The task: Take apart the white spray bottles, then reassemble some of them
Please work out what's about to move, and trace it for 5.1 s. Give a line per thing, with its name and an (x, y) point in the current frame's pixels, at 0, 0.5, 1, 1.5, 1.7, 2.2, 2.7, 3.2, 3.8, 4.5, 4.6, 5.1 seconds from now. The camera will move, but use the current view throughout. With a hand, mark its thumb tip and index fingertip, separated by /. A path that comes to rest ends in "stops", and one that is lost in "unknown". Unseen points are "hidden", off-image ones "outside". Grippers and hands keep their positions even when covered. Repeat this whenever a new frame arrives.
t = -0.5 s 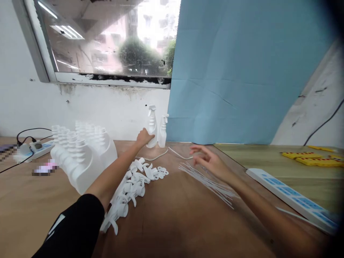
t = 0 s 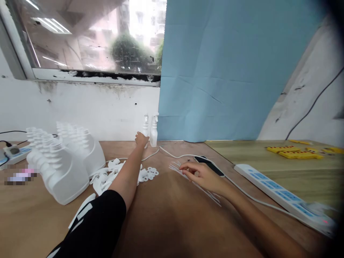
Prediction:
white trigger spray head: hidden hidden hidden (143, 174) (144, 175) (146, 177) (144, 201) (142, 200) stops
small white ring gasket: hidden hidden hidden hidden hidden hidden (143, 187) (139, 195) hidden hidden hidden hidden
left hand: (148, 136)/(144, 135) (149, 134)/(146, 134) (153, 153)/(152, 149) (143, 174)/(142, 171) (142, 179)/(144, 173) (145, 179)/(147, 172) (144, 213)/(141, 199) (144, 213)/(143, 194) (143, 206)/(137, 201) (143, 206)/(137, 204) (143, 206)/(138, 204) (144, 206)/(139, 199)
right hand: (183, 170)/(179, 171) (180, 178)/(176, 179) (167, 183)/(163, 183) (153, 178)/(147, 173) (154, 177)/(148, 175) (155, 176)/(150, 176) (149, 188)/(142, 188) (145, 207)/(140, 200) (145, 206)/(141, 204) (145, 204)/(143, 202) stops

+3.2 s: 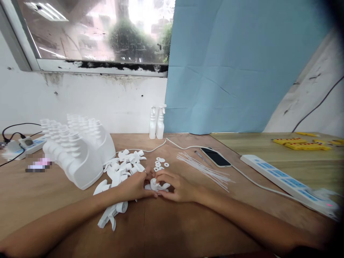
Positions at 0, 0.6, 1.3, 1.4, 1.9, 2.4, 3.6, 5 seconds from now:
thin translucent dip tube: hidden hidden hidden hidden hidden hidden (197, 127) (165, 144)
left hand: (159, 196)/(156, 181) (158, 191)/(152, 187) (158, 191)/(152, 189) (158, 191)/(153, 189) (159, 191)/(153, 185) (158, 191)/(155, 185) (157, 192)/(151, 187) (159, 193)/(154, 181)
right hand: (160, 191)/(156, 185) (160, 191)/(156, 189) (160, 189)/(157, 188) (159, 189)/(157, 188) (162, 190)/(157, 189) (184, 156)/(185, 158) (187, 142)/(185, 137) (160, 158)/(158, 162)

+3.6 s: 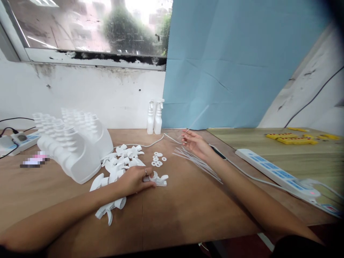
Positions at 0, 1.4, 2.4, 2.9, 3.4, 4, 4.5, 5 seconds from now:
white trigger spray head: (157, 180) (157, 180) (158, 181) (158, 180) (158, 182) (147, 149) (181, 114) (203, 106)
thin translucent dip tube: (195, 122) (163, 138) (149, 143) (150, 142) (144, 146) (128, 131) (161, 116) (172, 113)
left hand: (155, 185)/(149, 180) (157, 187)/(152, 175) (157, 186)/(148, 180) (158, 186)/(145, 181) (157, 186)/(149, 181) (149, 154)/(146, 151) (107, 138)/(100, 136) (79, 136)/(62, 135)
right hand: (185, 136)/(183, 132) (158, 152)/(156, 157) (148, 159)/(155, 162) (149, 158)/(156, 161) (146, 161)/(152, 163) (151, 157)/(148, 147) (183, 111)/(186, 109) (205, 100)/(209, 101)

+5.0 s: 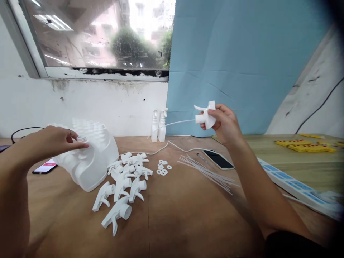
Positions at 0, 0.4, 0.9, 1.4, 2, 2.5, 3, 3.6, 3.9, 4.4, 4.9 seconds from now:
white trigger spray head: (206, 115) (207, 111) (196, 115) (186, 116) (163, 125) (161, 129) (162, 135) stops
white plastic bottle body: (89, 169) (97, 158) (96, 165) (116, 166) (155, 169) (158, 169) (165, 173) (165, 173) (162, 174) stops
thin translucent dip tube: (176, 123) (163, 110) (149, 117) (154, 132) hidden hidden hidden hidden hidden hidden hidden
left hand: (89, 144)/(74, 143) (92, 136)/(90, 128) (108, 142)/(109, 136) (133, 146)/(137, 137) (162, 150)/(163, 138) (165, 152)/(165, 144) (169, 158)/(163, 152) (150, 137)/(151, 127) (150, 137)/(149, 130) (149, 137)/(149, 132) (149, 138)/(149, 132)
right hand: (207, 111)/(211, 111) (212, 106)/(209, 108) (201, 111)/(198, 112) (193, 113)/(189, 104) (171, 126)/(171, 120) (167, 130)/(167, 124) (167, 136)/(165, 129) (162, 135)/(163, 133) (161, 132)/(155, 144) (164, 144)/(155, 144) (156, 145)/(157, 140)

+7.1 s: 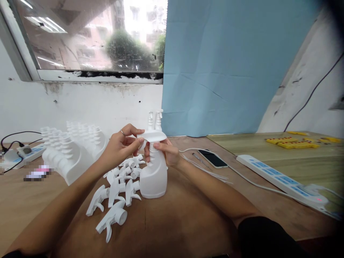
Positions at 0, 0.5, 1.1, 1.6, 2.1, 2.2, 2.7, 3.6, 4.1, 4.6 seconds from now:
white trigger spray head: (153, 137) (152, 138) (152, 136) (180, 107) (135, 114) (139, 115) (144, 116) stops
white plastic bottle body: (154, 176) (154, 177) (155, 175) (164, 139) (138, 134) (139, 132) (144, 132) stops
white trigger spray head: (132, 190) (132, 190) (132, 190) (132, 190) (132, 190) (132, 190) (132, 190) (132, 190) (132, 190) (142, 194)
left hand: (143, 141)/(141, 136) (142, 141)/(142, 135) (135, 166)/(135, 164) (157, 146)/(156, 137) (140, 135)/(136, 134) (141, 136)/(137, 135) (146, 137)/(143, 136) (147, 159)/(149, 157) (129, 188)/(141, 183) (140, 191)/(146, 185)
right hand: (154, 145)/(149, 146) (152, 145)/(148, 152) (146, 144)/(140, 150) (182, 113)/(173, 107) (188, 150)/(184, 146) (189, 156)/(187, 153) (186, 165)/(183, 161) (175, 168)/(170, 167) (165, 175)/(158, 172) (164, 176)/(158, 175)

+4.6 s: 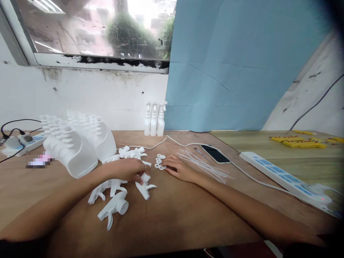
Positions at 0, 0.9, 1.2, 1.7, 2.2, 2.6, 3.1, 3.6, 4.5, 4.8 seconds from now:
white trigger spray head: (144, 186) (160, 183) (159, 182) (157, 182) (158, 182) (159, 183) (160, 182) stops
small white ring gasket: (162, 168) (162, 167) (158, 175) (156, 176) hidden hidden hidden hidden hidden hidden
left hand: (142, 182)/(147, 177) (160, 192)/(161, 175) (161, 192)/(160, 176) (161, 191)/(161, 175) (160, 191)/(156, 180) (160, 188)/(157, 181) stops
right hand: (166, 169)/(160, 167) (166, 168)/(163, 167) (163, 179)/(160, 179) (163, 184)/(157, 180) (163, 183)/(160, 181) (163, 183)/(160, 181) (161, 186)/(160, 184) (162, 184)/(159, 182) (193, 160)/(196, 161) (193, 156)/(194, 160)

